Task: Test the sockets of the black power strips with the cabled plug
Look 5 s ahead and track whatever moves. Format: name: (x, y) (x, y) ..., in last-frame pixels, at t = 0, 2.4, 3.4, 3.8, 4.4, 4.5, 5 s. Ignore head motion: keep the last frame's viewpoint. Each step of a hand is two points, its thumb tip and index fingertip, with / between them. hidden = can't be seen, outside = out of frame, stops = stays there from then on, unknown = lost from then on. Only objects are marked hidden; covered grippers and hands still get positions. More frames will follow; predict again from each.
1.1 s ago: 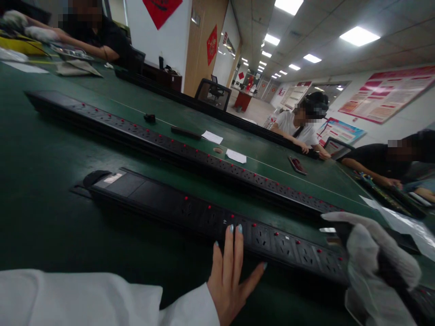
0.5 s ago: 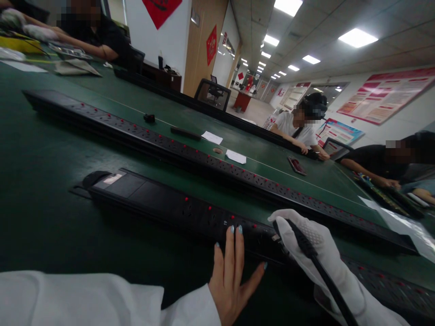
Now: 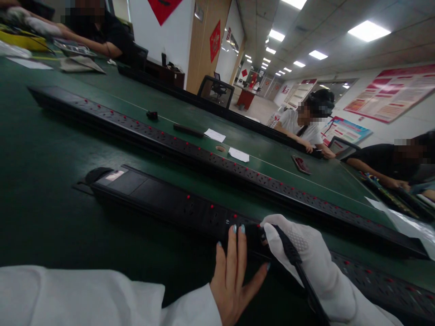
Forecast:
black cabled plug: (271, 235) hidden (261, 235) (260, 238) stops
left hand: (253, 280)/(273, 255) (259, 270)/(253, 240) (261, 269)/(260, 239) (261, 272)/(255, 238) (261, 269)/(266, 243) stops

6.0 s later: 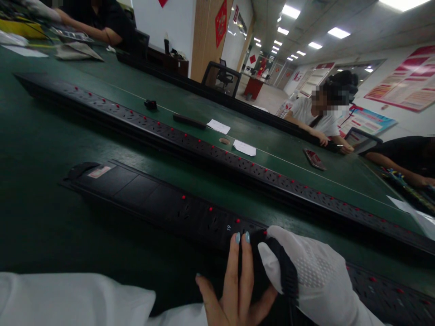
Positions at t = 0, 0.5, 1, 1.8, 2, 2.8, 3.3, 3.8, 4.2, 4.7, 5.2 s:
left hand: (266, 282)/(260, 248) (268, 282)/(250, 246) (271, 283)/(265, 251) (269, 284)/(259, 250) (270, 284)/(262, 251) (273, 287)/(266, 251) (272, 284)/(274, 254) (273, 285)/(270, 252) (271, 283)/(271, 252) (269, 284)/(262, 249) (270, 286)/(267, 253)
right hand: (274, 243)/(272, 233) (271, 245)/(272, 232) (273, 246)/(271, 233) (270, 244)/(267, 234) (270, 245)/(263, 235) stops

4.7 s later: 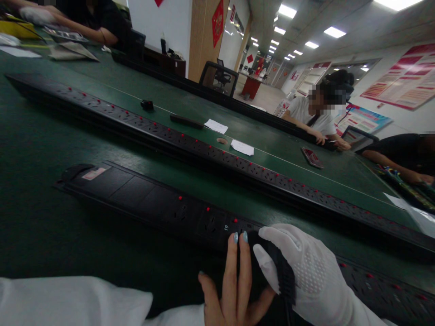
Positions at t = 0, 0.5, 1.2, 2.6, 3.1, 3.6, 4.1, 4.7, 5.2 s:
right hand: (264, 245)/(259, 234) (266, 245)/(259, 235) (263, 248)/(263, 232) (263, 246)/(255, 233) (263, 246)/(255, 233) (265, 245)/(256, 233) (264, 246)/(258, 231) (263, 250)/(257, 236) (261, 245)/(264, 246)

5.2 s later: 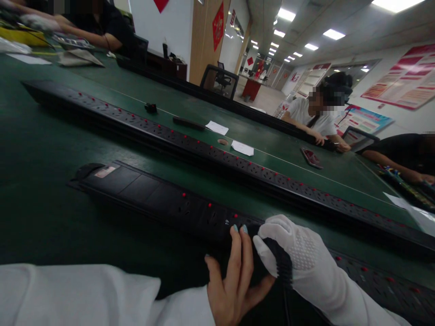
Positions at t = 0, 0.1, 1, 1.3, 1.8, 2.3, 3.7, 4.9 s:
black cabled plug: (260, 237) (261, 239) (294, 258) (305, 265) (312, 248) (274, 239) (277, 242) (264, 243)
black power strip with label: (258, 242) (259, 244) (284, 259) (284, 259) (285, 260) (283, 255) stops
left hand: (265, 277)/(280, 257) (263, 277)/(281, 260) (254, 285)/(282, 278) (254, 285)/(276, 273) (262, 296)/(275, 274) (264, 296)/(274, 273) (260, 284)/(283, 273) (263, 288)/(277, 268)
right hand: (260, 238)/(262, 240) (263, 240)/(267, 244) (299, 260)/(297, 255) (313, 264)/(310, 256) (303, 245)/(294, 223) (277, 245)/(269, 223) (280, 252)/(279, 221) (271, 251)/(264, 226)

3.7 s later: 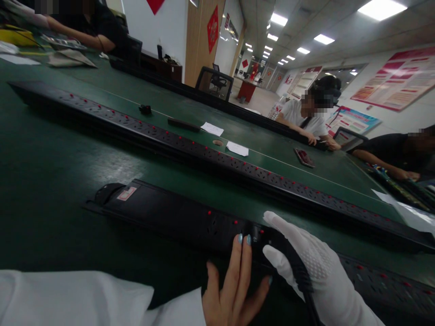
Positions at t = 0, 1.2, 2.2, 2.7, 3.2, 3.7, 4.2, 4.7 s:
black cabled plug: (271, 237) (258, 239) (258, 236) (258, 240) stops
left hand: (255, 279)/(276, 266) (258, 283)/(270, 262) (260, 281)/(268, 260) (260, 283)/(270, 260) (258, 284)/(272, 263) (261, 285)/(272, 262) (263, 288)/(272, 266) (259, 286)/(271, 263)
right hand: (273, 247)/(272, 217) (265, 246)/(258, 222) (265, 248)/(262, 232) (263, 247)/(261, 234) stops

